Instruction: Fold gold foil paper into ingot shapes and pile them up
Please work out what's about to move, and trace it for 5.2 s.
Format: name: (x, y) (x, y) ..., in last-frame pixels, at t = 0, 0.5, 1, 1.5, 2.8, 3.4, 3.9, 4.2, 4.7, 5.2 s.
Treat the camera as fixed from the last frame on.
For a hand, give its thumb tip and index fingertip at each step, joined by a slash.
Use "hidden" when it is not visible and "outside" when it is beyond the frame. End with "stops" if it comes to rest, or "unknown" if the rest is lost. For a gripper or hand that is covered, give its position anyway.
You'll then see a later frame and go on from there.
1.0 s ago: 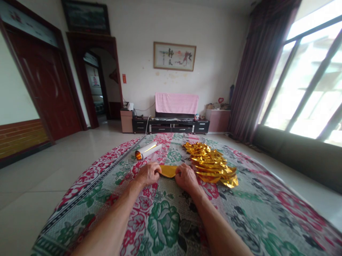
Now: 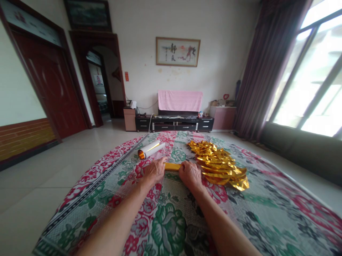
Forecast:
left hand: (164, 165)/(167, 159) (162, 165)/(163, 156) (160, 161)/(160, 154) (159, 162)/(161, 156) (165, 166)/(166, 163) (163, 167)/(165, 170) (162, 168)/(165, 169) (162, 168)/(165, 169) (162, 168)/(165, 169) (161, 168)/(163, 166)
right hand: (183, 166)/(182, 168) (184, 164)/(181, 165) (179, 165)/(179, 157) (175, 172)/(172, 172) (177, 165)/(175, 164) (179, 167)/(176, 170) stops

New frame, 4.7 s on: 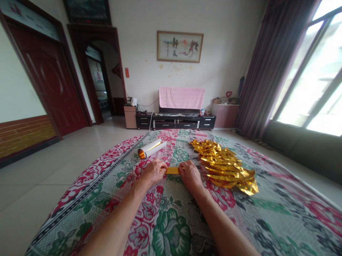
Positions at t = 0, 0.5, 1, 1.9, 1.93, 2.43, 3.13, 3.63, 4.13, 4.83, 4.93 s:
left hand: (164, 169)/(167, 169) (163, 169)/(164, 166) (161, 168)/(163, 171) (160, 170)/(161, 166) (160, 170)/(161, 166) (160, 170)/(162, 170) (163, 169)/(166, 171) (172, 171)/(166, 169) (162, 172)/(164, 170) (168, 170)/(163, 169) (167, 171)/(163, 169)
right hand: (181, 167)/(179, 169) (182, 167)/(181, 169) (182, 167)/(181, 170) (182, 167)/(181, 170) (182, 167)/(181, 171) (182, 167)/(180, 171) (182, 167)/(180, 171) (180, 169)/(181, 170) (185, 170)/(181, 172) (175, 171)/(181, 171) (176, 171)/(181, 171)

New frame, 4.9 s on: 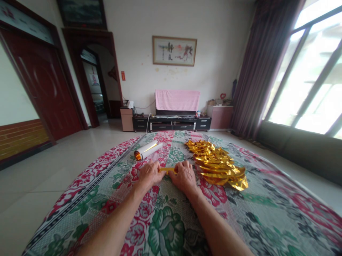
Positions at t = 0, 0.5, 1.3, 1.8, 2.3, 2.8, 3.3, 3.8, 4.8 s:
gold foil sheet: (167, 169) (165, 171) (168, 164) (169, 164) (166, 167) (167, 166) (165, 163) (166, 159) (169, 175)
left hand: (163, 171)/(159, 169) (152, 168)/(157, 166) (157, 162)/(158, 162) (158, 166)/(161, 167) (157, 170)/(160, 170) (162, 173)/(166, 172) (158, 165)/(160, 159) (167, 160)/(170, 161) (167, 163)/(174, 164)
right hand: (172, 171)/(176, 171) (177, 170)/(176, 169) (181, 163)/(178, 164) (180, 165)/(178, 162) (173, 171)/(170, 172) (173, 172)/(170, 173) (174, 169)/(170, 170) (169, 168)/(166, 167) (174, 160)/(173, 154)

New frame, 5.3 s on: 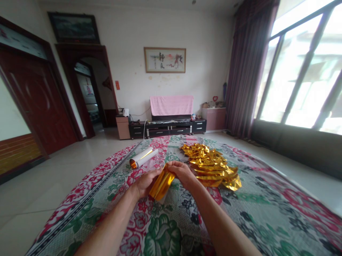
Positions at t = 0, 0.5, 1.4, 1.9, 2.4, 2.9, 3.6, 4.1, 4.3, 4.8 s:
left hand: (162, 169)/(168, 172) (164, 172)/(169, 174) (168, 174)/(167, 179) (167, 172)/(165, 178) unknown

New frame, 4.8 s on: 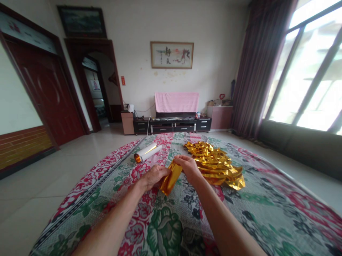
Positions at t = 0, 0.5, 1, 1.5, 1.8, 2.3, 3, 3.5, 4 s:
left hand: (173, 172)/(170, 178) (173, 168)/(170, 177) (173, 168)/(169, 176) (172, 168)/(171, 176) (173, 168)/(170, 176) (172, 164)/(173, 168) (170, 162)/(170, 168) (171, 164)/(173, 166) (168, 160)/(169, 165)

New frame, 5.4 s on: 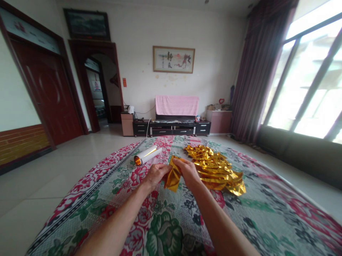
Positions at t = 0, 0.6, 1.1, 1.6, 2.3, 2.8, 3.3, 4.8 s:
gold foil sheet: (173, 175) (173, 175) (174, 172) (174, 172) (176, 171) (177, 169) (177, 169) (179, 167)
right hand: (174, 159)/(176, 165) (174, 159)/(175, 164) (176, 157)/(177, 162) (176, 156)/(178, 163) (174, 158)/(175, 159) (175, 157)/(177, 158) (175, 158)/(177, 159) (178, 156)/(179, 157)

